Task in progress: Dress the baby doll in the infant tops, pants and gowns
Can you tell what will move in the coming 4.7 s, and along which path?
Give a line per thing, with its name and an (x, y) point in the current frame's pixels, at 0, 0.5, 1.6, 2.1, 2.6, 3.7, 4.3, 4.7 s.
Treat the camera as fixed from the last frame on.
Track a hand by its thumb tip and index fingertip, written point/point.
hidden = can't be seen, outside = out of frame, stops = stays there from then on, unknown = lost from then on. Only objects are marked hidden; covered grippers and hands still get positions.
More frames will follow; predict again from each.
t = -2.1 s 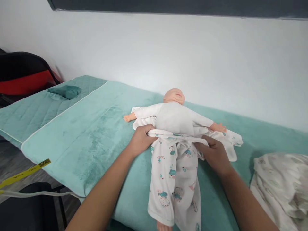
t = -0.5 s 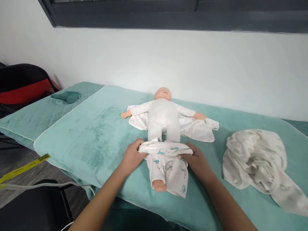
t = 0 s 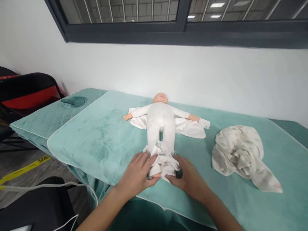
baby doll with white cloth body: (161, 119) (161, 119) (161, 119) (161, 119) (161, 119) (162, 117) (154, 108) (128, 103)
white baby pants with teal print: (163, 163) (168, 195) (154, 165) (146, 157) (135, 139) (138, 157) stops
left hand: (158, 177)/(158, 157) (151, 188)/(161, 167) (140, 163)/(134, 152) (124, 121)/(114, 123) (142, 127)/(141, 120) (153, 117)/(151, 121) (144, 104)/(142, 105) (116, 99)/(121, 99)
right hand: (167, 177)/(169, 161) (192, 192)/(176, 185) (148, 164)/(161, 152) (152, 130)/(161, 132) (142, 94)/(142, 94) (158, 101)/(159, 104) unknown

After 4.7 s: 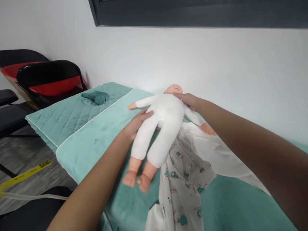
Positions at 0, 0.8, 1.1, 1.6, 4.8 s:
baby doll with white cloth body: (165, 114) (155, 113) stops
white baby pants with teal print: (179, 189) (179, 189) (176, 212) outside hidden
white baby top with teal print: (219, 154) (219, 154) (222, 165) (236, 174) hidden
left hand: (155, 111)/(158, 109) (170, 162)/(190, 157) (185, 175)/(191, 169) (272, 183)/(276, 180) unknown
right hand: (172, 94)/(174, 99) (215, 141)/(221, 144) (229, 175)/(232, 178) outside outside

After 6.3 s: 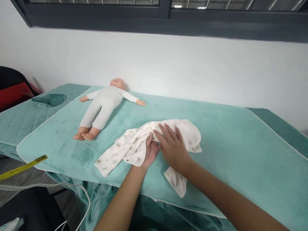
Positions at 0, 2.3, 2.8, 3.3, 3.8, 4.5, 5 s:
cream wrap top with faint print: (152, 138) (173, 141) (182, 158) (183, 135) (184, 155) (160, 138) (159, 129)
cream floral baby pants: (178, 176) (247, 154) stops
left hand: (152, 133)/(157, 126) (145, 123)/(145, 122) (172, 128)/(178, 124) (128, 120)/(136, 114) (125, 125)/(128, 122) (154, 129)/(155, 127) (150, 118)/(149, 109)
right hand: (165, 145)/(155, 132) (217, 127)/(216, 130) (187, 127)/(178, 125) (230, 121)/(216, 114) (238, 127)/(225, 122) (159, 130)/(159, 123) (165, 119)/(168, 109)

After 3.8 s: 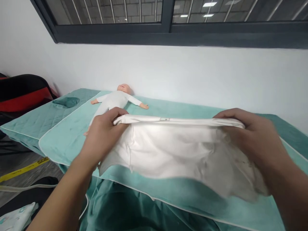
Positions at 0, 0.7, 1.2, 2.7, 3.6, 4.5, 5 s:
cream wrap top with faint print: (173, 149) (160, 139) (159, 130) (160, 128) (160, 129) (165, 131) (164, 130)
left hand: (126, 122)/(129, 120) (154, 130)/(155, 128) (151, 120)/(151, 112) (152, 132)/(151, 126) (151, 132)/(151, 127) stops
right hand: (224, 128)/(213, 123) (160, 131)/(160, 125) (166, 121)/(168, 112) (159, 145)/(160, 135) (179, 147)/(177, 149) (206, 122)/(207, 119) (186, 122)/(185, 117)

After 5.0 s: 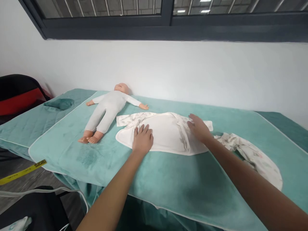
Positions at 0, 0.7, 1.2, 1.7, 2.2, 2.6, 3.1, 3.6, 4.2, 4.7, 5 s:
left hand: (152, 136)/(153, 132) (131, 127)/(133, 123) (123, 123)/(121, 119) (123, 119)/(125, 116) (119, 120)/(122, 111) (120, 118)/(118, 114) (134, 123)/(137, 118) (130, 119)/(129, 122) (137, 126)/(141, 118) (136, 112)/(135, 119) (136, 114)/(135, 116)
right hand: (189, 123)/(188, 118) (206, 128)/(210, 126) (212, 126)/(214, 121) (208, 127)/(210, 122) (208, 128)/(211, 118) (208, 128)/(209, 121) (213, 130)/(212, 122) (204, 128)/(203, 126) (183, 130)/(185, 125) (185, 118)/(184, 120) (190, 117)/(190, 118)

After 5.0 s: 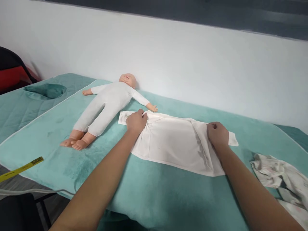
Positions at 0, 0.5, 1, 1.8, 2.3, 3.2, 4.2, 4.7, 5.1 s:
baby doll with white cloth body: (113, 98) (113, 98) (113, 98) (113, 98) (113, 98) (113, 98) (113, 98) (114, 97) (121, 96)
cream wrap top with faint print: (176, 142) (176, 142) (176, 142) (180, 145) (173, 143) (169, 143) stops
left hand: (144, 114)/(143, 116) (151, 121)/(158, 118) (157, 125)/(160, 118) (138, 137)/(144, 134) (135, 137)/(140, 136) (134, 137)/(140, 138) (94, 102)/(90, 95) (100, 95)/(108, 103) (97, 95)/(109, 99)
right hand: (210, 125)/(208, 126) (171, 132)/(169, 127) (158, 125)/(159, 117) (135, 161)/(140, 139) (181, 139)/(189, 131) (175, 128)/(181, 121) (143, 99)/(147, 96) unknown

